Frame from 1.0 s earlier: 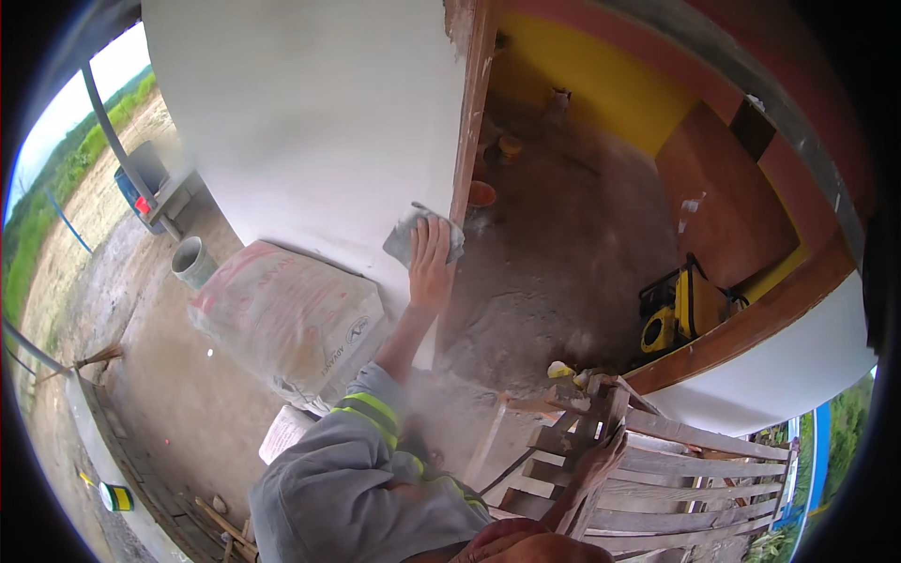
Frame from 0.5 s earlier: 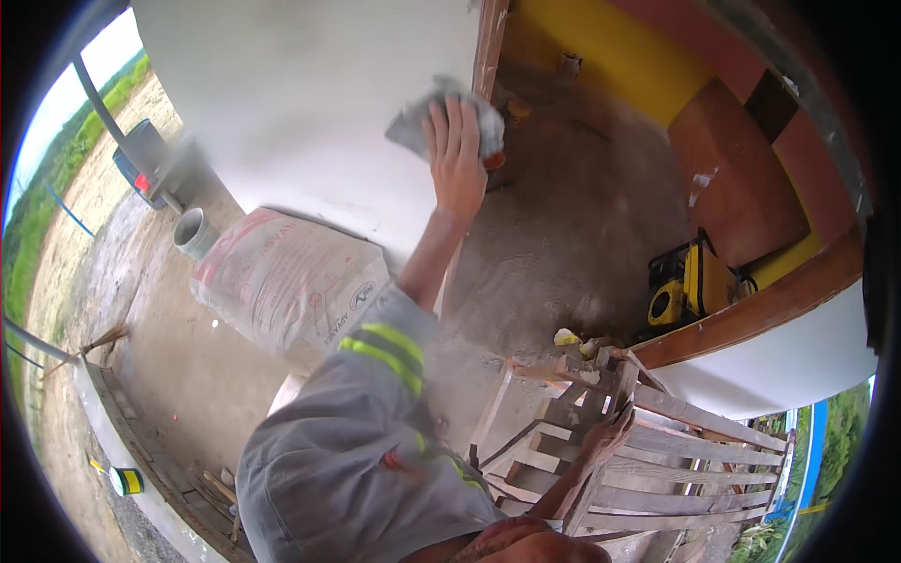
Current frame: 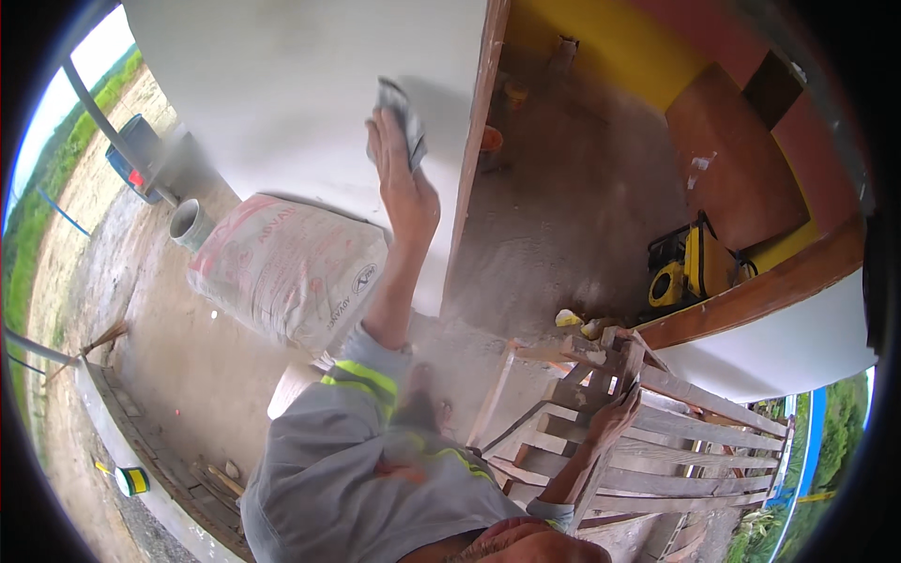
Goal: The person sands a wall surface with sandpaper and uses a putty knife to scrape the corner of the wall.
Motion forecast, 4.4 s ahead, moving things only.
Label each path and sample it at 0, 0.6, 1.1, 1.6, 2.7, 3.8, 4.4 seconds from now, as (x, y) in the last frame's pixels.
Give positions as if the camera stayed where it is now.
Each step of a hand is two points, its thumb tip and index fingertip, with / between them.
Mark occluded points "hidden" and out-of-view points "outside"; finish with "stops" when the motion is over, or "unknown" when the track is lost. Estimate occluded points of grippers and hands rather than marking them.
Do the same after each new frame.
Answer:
gray sandpaper sheet: (400, 124) (425, 238) (421, 285) (448, 214) (352, 185) (326, 150) (397, 164)
left hand: (413, 152)/(388, 110) (431, 258)/(416, 233) (430, 304)/(419, 279) (466, 238)/(448, 200) (376, 190)/(346, 174) (381, 175)/(342, 156) (418, 184)/(379, 169)
right hand: (626, 394)/(640, 383) (629, 400)/(644, 388) (634, 404)/(649, 393) (633, 400)/(647, 387) (637, 400)/(651, 389) stops

